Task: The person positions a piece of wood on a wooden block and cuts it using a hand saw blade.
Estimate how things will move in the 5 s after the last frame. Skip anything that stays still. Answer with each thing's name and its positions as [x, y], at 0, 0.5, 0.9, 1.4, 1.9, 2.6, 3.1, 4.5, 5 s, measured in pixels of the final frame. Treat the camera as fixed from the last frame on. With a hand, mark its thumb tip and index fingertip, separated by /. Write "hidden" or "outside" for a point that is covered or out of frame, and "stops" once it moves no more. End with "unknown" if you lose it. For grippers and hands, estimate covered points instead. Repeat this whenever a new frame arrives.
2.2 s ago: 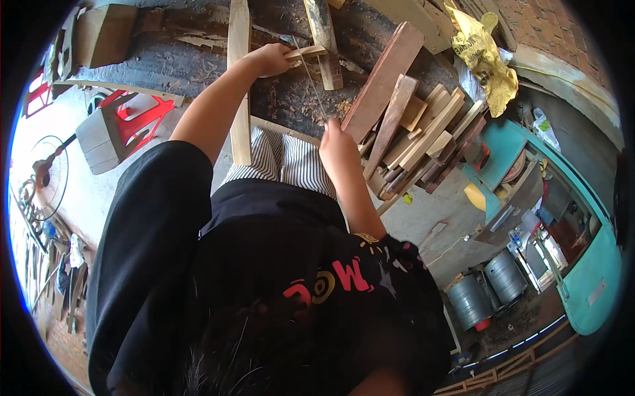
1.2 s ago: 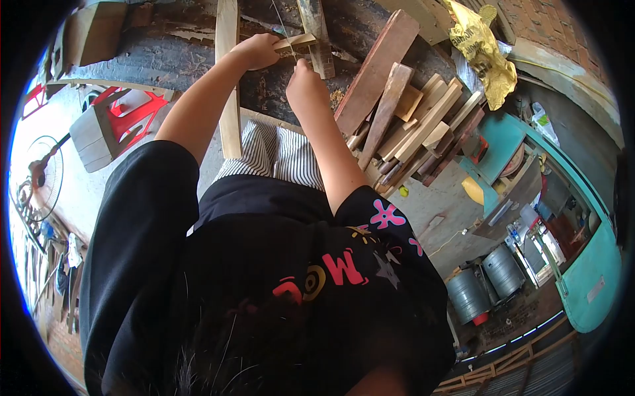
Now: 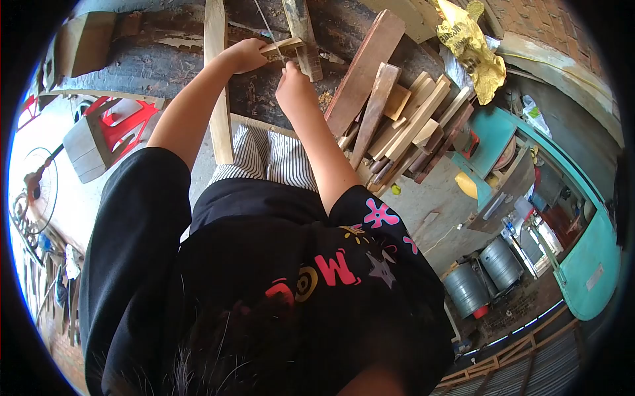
thin hand saw blade: [269, 30] [269, 27] [268, 28] [275, 57] [362, 51] [324, 25] [280, 44] [284, 66] [336, 47]
right hand: [285, 71]/[288, 75] [282, 67]/[285, 71] [282, 66]/[285, 70] [290, 99]/[295, 97] [333, 100]/[344, 109] [294, 66]/[315, 68] [298, 89]/[304, 94] [299, 112]/[303, 112] [308, 98]/[322, 103]

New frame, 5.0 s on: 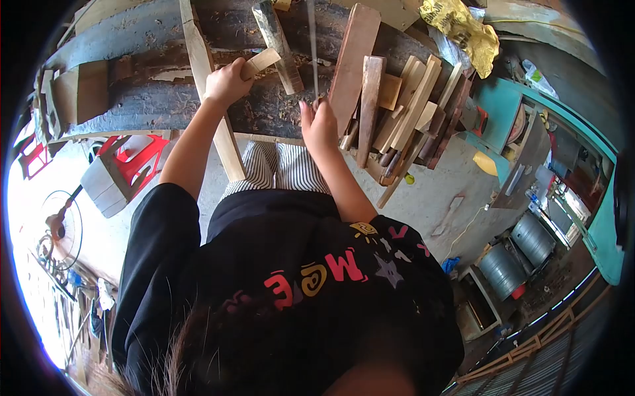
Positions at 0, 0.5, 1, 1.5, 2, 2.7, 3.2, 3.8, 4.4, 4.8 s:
thin hand saw blade: [314, 51] [272, 51] [257, 74] [259, 84] [268, 95] [251, 63] [249, 58] [253, 67] [257, 73] [252, 64]
right hand: [299, 105]/[313, 108] [269, 100]/[286, 84] [273, 116]/[280, 121] [276, 130]/[282, 134] [285, 138]/[288, 143] [267, 104]/[271, 105] [261, 93]/[265, 95] [268, 108]/[272, 109] [270, 116]/[273, 115] [263, 97]/[266, 99]

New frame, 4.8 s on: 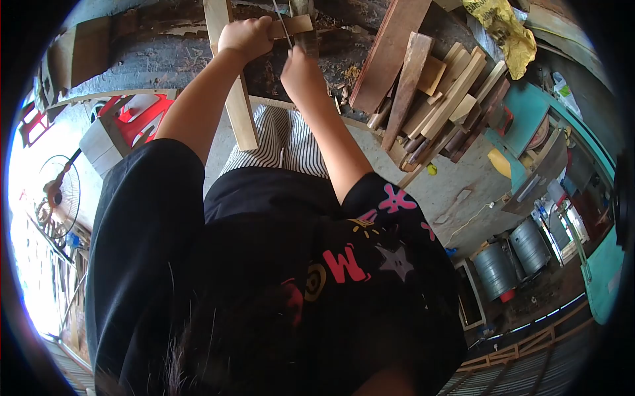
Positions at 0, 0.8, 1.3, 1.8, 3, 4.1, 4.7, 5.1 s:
thin hand saw blade: [281, 20] [287, 35] [285, 26] [282, 19] [284, 18] [284, 18] [298, 51] [294, 36]
right hand: [290, 58]/[292, 61] [296, 75]/[298, 79] [288, 55]/[292, 56] [289, 54]/[292, 59] [293, 70]/[296, 71] [290, 61]/[293, 65] [301, 100]/[304, 103] [292, 68]/[295, 72]

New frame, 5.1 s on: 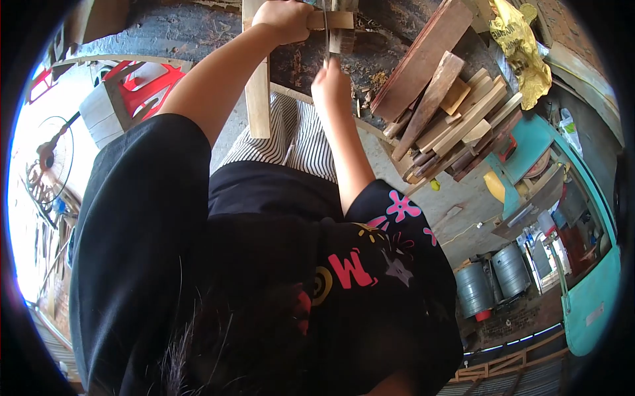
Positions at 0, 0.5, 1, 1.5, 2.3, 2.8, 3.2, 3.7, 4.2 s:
small flat light wood strip: [319, 20] [320, 21] [319, 21] [321, 22] [319, 18] [313, 6] outside outside outside
thin hand saw blade: [326, 30] [326, 27] [325, 21] [325, 23] [332, 68] [339, 64] [325, 47] [322, 31] [322, 31]
left hand: [306, 28]/[301, 22] [304, 25]/[302, 19] [304, 27]/[302, 19] [304, 29]/[302, 21] [309, 20]/[304, 15] [312, 12]/outside outside outside outside
right hand: [325, 62]/[325, 67] [324, 60]/[327, 63] [324, 46]/[325, 51] [324, 56]/[325, 58] [337, 117]/[346, 121] [353, 113]/[360, 110] [354, 109]/[372, 92] [200, 335]/[202, 313] [198, 327]/[203, 309]

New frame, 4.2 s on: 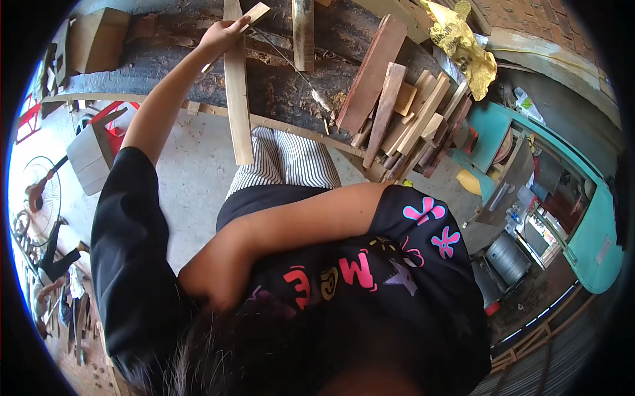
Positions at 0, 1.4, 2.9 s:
small flat light wood strip: [241, 27] [221, 44] [242, 26]
right hand: [212, 316]/[215, 302] [165, 353]/[124, 349] [298, 56]/[323, 44]

